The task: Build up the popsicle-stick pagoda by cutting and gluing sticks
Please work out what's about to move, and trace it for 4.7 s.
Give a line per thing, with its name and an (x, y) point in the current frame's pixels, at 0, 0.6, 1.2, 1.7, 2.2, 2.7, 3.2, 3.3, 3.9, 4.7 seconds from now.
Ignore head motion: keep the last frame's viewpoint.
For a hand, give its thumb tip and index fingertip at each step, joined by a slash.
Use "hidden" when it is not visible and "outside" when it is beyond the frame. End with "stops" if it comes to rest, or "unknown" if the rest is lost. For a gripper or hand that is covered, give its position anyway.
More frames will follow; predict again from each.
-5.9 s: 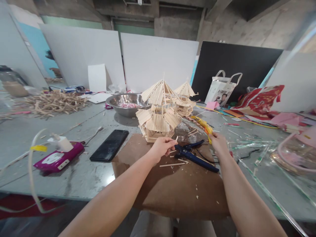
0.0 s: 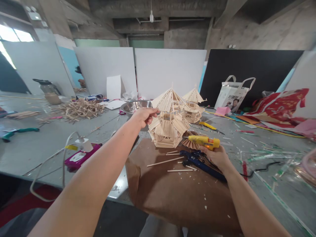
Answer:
long wooden stick: (165, 161) (165, 161) (165, 161) (165, 161) (170, 161) (169, 140) (166, 127) (167, 126) (167, 126) (167, 129)
left hand: (159, 109)/(158, 112) (158, 108)/(158, 112) (152, 110)/(153, 115) (174, 150)/(173, 151) (167, 161)/(168, 164) (172, 140)/(174, 134) (170, 121)/(169, 121) (170, 121)/(170, 120) (170, 120)/(172, 115) (169, 125)/(172, 119)
right hand: (200, 146)/(201, 148) (199, 147)/(200, 145) (200, 146)/(200, 144) (203, 143)/(208, 151) (202, 144)/(206, 150) (202, 143)/(204, 148) (202, 144)/(204, 148) (201, 144)/(204, 148) (202, 144)/(202, 146) (201, 144)/(201, 146)

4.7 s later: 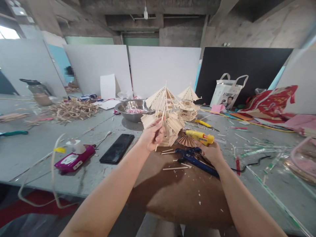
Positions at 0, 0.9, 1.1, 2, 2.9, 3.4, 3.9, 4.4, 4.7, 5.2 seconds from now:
left hand: (163, 124)/(165, 118) (164, 119)/(166, 114) (164, 118)/(166, 113) (164, 118)/(168, 112) (165, 117)/(167, 112) (164, 118)/(166, 112) (164, 118)/(166, 112) (162, 119)/(164, 113) (163, 122)/(166, 118) (163, 122)/(165, 117)

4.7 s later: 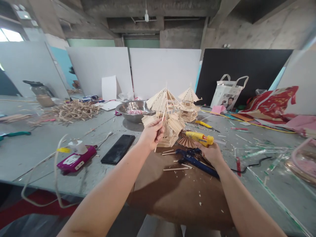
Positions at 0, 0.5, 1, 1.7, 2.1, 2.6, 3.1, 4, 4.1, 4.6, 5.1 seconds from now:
yellow hot glue gun: (201, 138) (201, 138) (202, 138) (202, 138) (202, 138) (209, 134) (209, 142) (211, 143) stops
dark blue cutting shears: (194, 159) (194, 159) (194, 159) (194, 159) (194, 159) (194, 159) (194, 159) (191, 158) (191, 158) (197, 144) (194, 147)
long wooden stick: (160, 130) (161, 129) (161, 125) (162, 124) (162, 124) (165, 134) (172, 138) (169, 142) (169, 143) (174, 146) (182, 149)
left hand: (163, 123)/(166, 119) (164, 123)/(166, 118) (166, 119)/(168, 114) (165, 118)/(167, 112) (165, 119)/(167, 112) (169, 128)/(170, 122) (175, 139)/(176, 134) (173, 138)/(176, 133) (173, 139)/(175, 133) (177, 145)/(181, 141) (182, 151)/(185, 149)
right hand: (196, 143)/(196, 143) (196, 143)/(196, 143) (196, 142)/(196, 142) (196, 143)/(196, 143) (196, 142)/(196, 143) (203, 138)/(204, 144) (210, 140)/(213, 144) (200, 166)/(193, 152) (199, 163)/(195, 155) (199, 151)/(195, 140) (196, 155)/(190, 143)

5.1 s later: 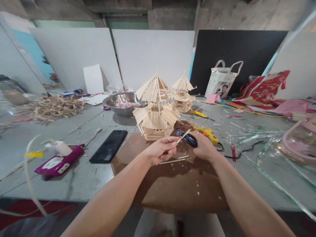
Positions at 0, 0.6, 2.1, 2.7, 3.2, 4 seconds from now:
dark blue cutting shears: (190, 140) (189, 141) (188, 140) (186, 140) (187, 141) (192, 152)
left hand: (177, 145)/(180, 142) (177, 144)/(178, 142) (179, 140)/(180, 144) (179, 141)/(182, 144) (181, 142)/(181, 148) (174, 150)/(175, 148)
right hand: (191, 146)/(185, 135) (191, 147)/(185, 139) (186, 145)/(186, 141) (186, 146)/(185, 140) (185, 147)/(184, 142) (181, 136)/(185, 149)

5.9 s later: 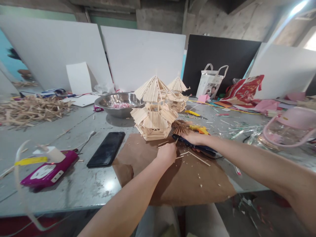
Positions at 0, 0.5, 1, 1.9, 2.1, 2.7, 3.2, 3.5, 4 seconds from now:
dark blue cutting shears: hidden (194, 145) (193, 136) (187, 140) stops
long wooden stick: (176, 142) (176, 141) (177, 132) (179, 132) (179, 135) (179, 139) (179, 139) (183, 144) (182, 140)
left hand: (176, 148)/(174, 150) (176, 147)/(174, 149) (175, 138)/(177, 138) (177, 137)/(177, 143) (175, 138)/(175, 143) (177, 140)/(176, 141) (177, 140)/(175, 143) (181, 144)/(179, 147) (178, 142)/(178, 139)

